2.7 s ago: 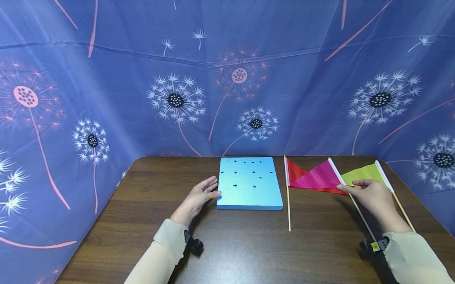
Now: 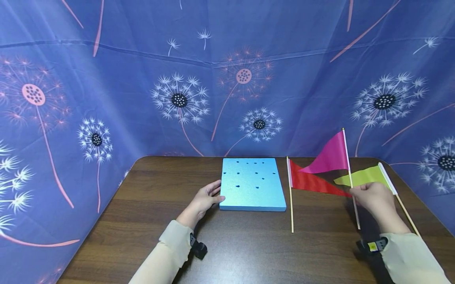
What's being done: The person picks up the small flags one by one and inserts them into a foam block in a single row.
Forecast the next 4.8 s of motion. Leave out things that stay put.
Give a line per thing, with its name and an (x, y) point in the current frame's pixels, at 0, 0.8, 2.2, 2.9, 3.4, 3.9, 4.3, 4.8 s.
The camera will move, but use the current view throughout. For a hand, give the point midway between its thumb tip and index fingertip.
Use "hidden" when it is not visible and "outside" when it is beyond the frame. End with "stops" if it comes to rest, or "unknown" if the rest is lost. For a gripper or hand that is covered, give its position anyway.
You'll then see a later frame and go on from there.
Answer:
pink triangular flag on a stick: (337, 156) (322, 138) (295, 122) (284, 123) (287, 132) (292, 129) (298, 129) (290, 126)
right hand: (361, 196) (344, 174) (304, 151) (293, 149) (290, 150) (286, 149) (284, 150) (282, 152)

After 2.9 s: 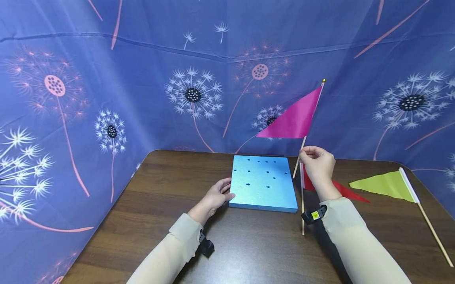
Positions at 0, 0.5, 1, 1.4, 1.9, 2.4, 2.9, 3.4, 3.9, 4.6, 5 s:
pink triangular flag on a stick: (299, 121) (303, 132) (308, 128) (314, 129) (306, 125) (306, 126) (302, 125) (305, 125) stops
right hand: (308, 150) (304, 150) (301, 149) (298, 150) (296, 152) (296, 153) (295, 152) (296, 152) (298, 154) (309, 164) (310, 170)

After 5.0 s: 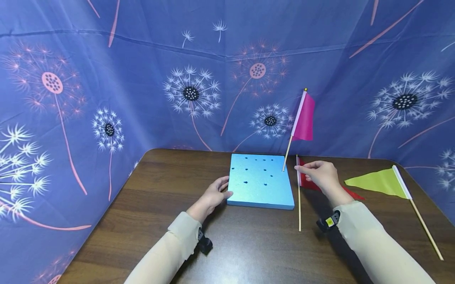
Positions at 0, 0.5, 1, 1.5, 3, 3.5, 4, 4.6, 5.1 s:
red triangular flag on a stick: (306, 181) (306, 181) (306, 181) (306, 181) (312, 178) (318, 175) (321, 164) (326, 138) (328, 130)
right hand: (307, 168) (305, 182) (304, 191) (305, 198) (307, 208) (312, 201) (317, 191) (323, 179) (323, 171)

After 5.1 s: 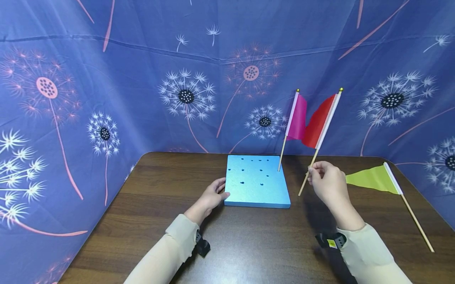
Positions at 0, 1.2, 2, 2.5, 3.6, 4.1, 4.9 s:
red triangular flag on a stick: (318, 129) (293, 122) (283, 119) (270, 113) (251, 110) (244, 118) (240, 124)
right hand: (317, 169) (291, 159) (281, 155) (271, 147) (256, 142) (250, 148) (248, 153)

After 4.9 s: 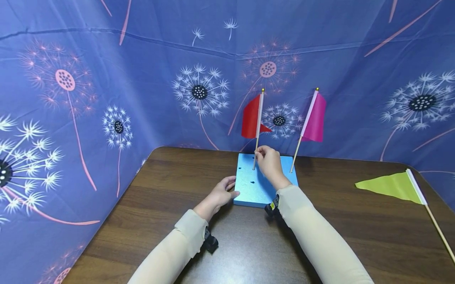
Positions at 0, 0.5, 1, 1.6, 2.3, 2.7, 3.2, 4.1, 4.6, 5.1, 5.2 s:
right hand: (260, 152) (260, 152) (260, 152) (260, 153) (261, 151) (263, 152) (271, 155) (291, 160) (312, 163) (330, 167) (334, 168)

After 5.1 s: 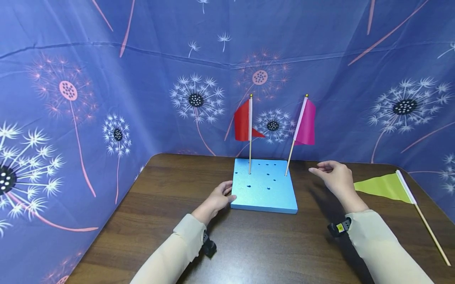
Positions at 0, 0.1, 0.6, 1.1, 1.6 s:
right hand: (321, 168) (325, 169) (346, 175) (366, 183) (394, 189)

